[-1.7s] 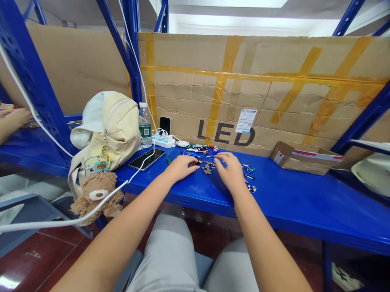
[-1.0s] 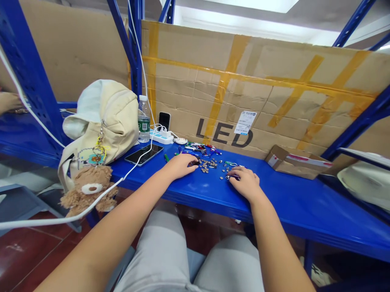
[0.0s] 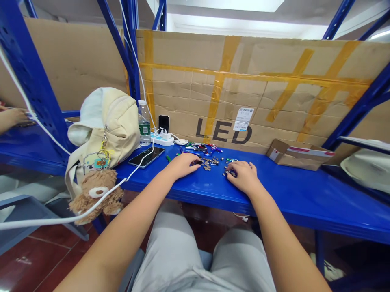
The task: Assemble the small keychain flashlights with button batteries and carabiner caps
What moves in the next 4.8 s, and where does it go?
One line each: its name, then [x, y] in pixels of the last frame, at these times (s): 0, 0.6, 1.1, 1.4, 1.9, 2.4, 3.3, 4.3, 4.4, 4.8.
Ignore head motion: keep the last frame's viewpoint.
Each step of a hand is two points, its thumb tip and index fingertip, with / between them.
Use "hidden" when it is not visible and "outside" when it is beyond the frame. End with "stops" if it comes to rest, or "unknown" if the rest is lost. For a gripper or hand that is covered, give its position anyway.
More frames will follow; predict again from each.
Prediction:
black keychain flashlight body: [196, 162] [197, 162] [200, 164] [201, 165] [202, 160] [200, 158] [202, 161] stops
right hand: [230, 173]/[227, 172] [234, 173]/[228, 171] [223, 170]/[214, 170] [226, 169]/[223, 169] [213, 151]/[208, 148] [209, 155]/[206, 154] [210, 164]/[207, 166] [210, 164]/[208, 168] [210, 164]/[208, 167] [209, 164]/[207, 165]

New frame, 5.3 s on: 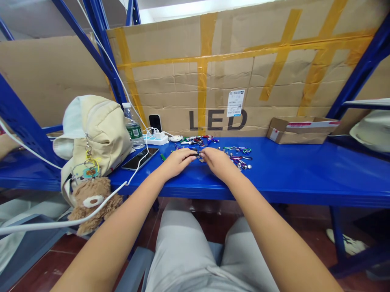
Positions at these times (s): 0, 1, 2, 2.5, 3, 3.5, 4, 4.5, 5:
black keychain flashlight body: [196, 156] [199, 157] [194, 149] [192, 150] [192, 150] [189, 151] [192, 154] [194, 153] [190, 156]
flashlight cap with carabiner: hidden hidden [215, 146] [211, 150] [200, 151] [195, 150] stops
left hand: [195, 157]/[199, 156] [199, 159]/[202, 155] [195, 152]/[197, 147] [195, 152]/[197, 148] [193, 153]/[193, 151] [192, 150]/[185, 157] [194, 152]/[187, 159] [193, 150]/[191, 161] [190, 148]/[189, 163]
right hand: [202, 154]/[201, 159] [204, 152]/[205, 163] [215, 147]/[214, 149] [210, 154]/[210, 154] [204, 152]/[204, 153] [196, 157]/[195, 151] [195, 161]/[198, 156] [198, 156]/[200, 154] [195, 158]/[198, 156]

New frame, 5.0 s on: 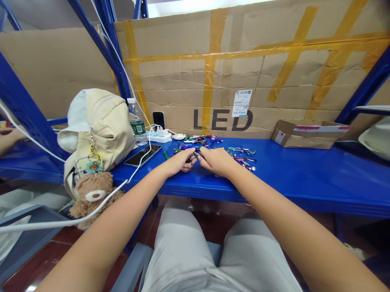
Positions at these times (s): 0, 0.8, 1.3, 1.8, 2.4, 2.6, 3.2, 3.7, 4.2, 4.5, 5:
black keychain flashlight body: [194, 155] [193, 156] [192, 155] [192, 153] [206, 135] hidden hidden hidden hidden hidden hidden
flashlight cap with carabiner: [198, 152] [197, 151] [196, 150] [202, 148] [208, 130] hidden hidden hidden hidden hidden hidden
dark flashlight body: hidden hidden hidden hidden hidden hidden [184, 143] [195, 153] [193, 164] stops
left hand: [194, 147]/[192, 162] [196, 145]/[191, 162] [193, 148]/[190, 160] [186, 136]/[196, 149] [182, 135]/[188, 139] [180, 135]/[187, 137] [187, 142]/[188, 140] [199, 157]/[200, 153] [191, 144]/[187, 134] [166, 140]/[169, 138] [187, 147]/[187, 140]
right hand: [198, 157]/[201, 155] [197, 158]/[200, 157] [196, 158]/[198, 158] [205, 149]/[208, 155] [207, 130]/[204, 135] [201, 132]/[199, 135] [194, 144]/[191, 143] [195, 149]/[197, 147] [209, 162]/[209, 161] [209, 158]/[210, 160] [205, 154]/[207, 156]

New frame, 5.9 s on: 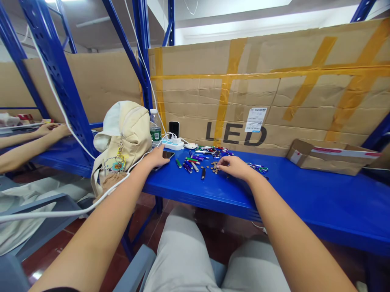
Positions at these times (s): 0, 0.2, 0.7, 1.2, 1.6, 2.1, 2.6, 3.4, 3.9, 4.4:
left hand: [169, 159]/[164, 146] [160, 155]/[159, 147] [159, 153]/[160, 146] [154, 158]/[156, 146] [153, 159]/[156, 148] [151, 158]/[154, 147] [149, 158]/[153, 148] [154, 159]/[157, 149] [151, 158]/[153, 148] [176, 161]/[174, 155]

